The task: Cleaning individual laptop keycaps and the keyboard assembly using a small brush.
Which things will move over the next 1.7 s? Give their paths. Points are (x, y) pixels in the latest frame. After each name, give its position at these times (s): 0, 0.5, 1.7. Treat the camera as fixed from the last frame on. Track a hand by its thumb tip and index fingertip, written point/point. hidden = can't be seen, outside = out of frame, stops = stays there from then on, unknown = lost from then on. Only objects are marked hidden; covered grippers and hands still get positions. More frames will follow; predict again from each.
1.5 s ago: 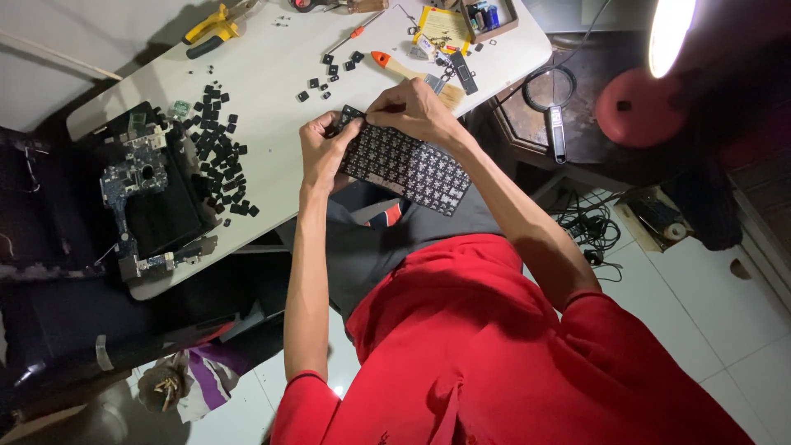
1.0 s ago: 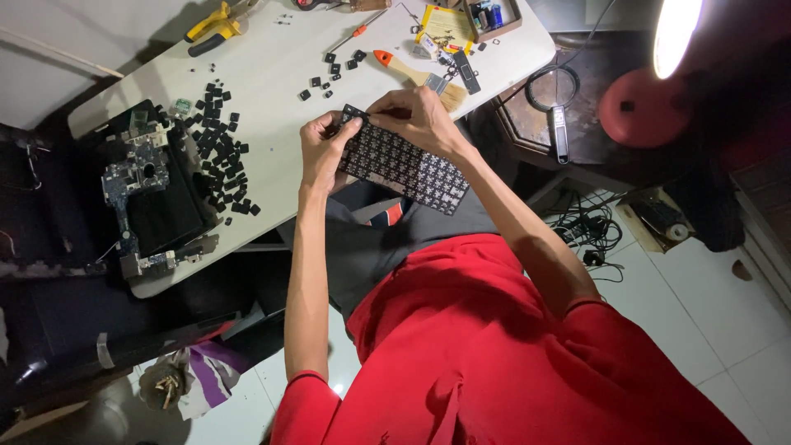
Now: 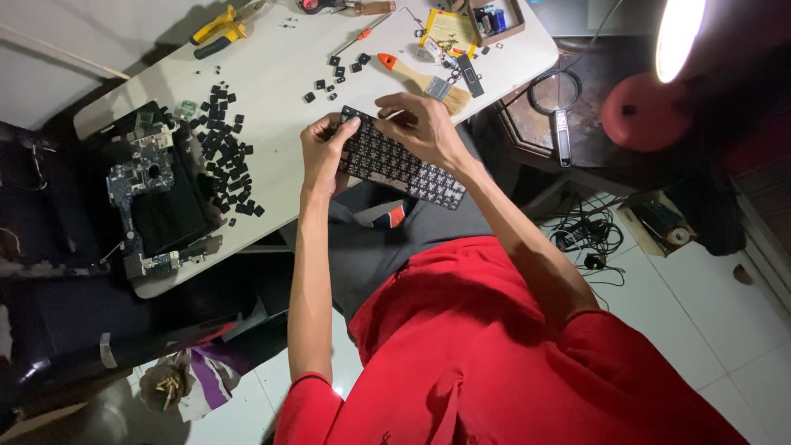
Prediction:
right hand: (376, 127)/(375, 105) (402, 188)/(410, 115) (403, 190)/(405, 118)

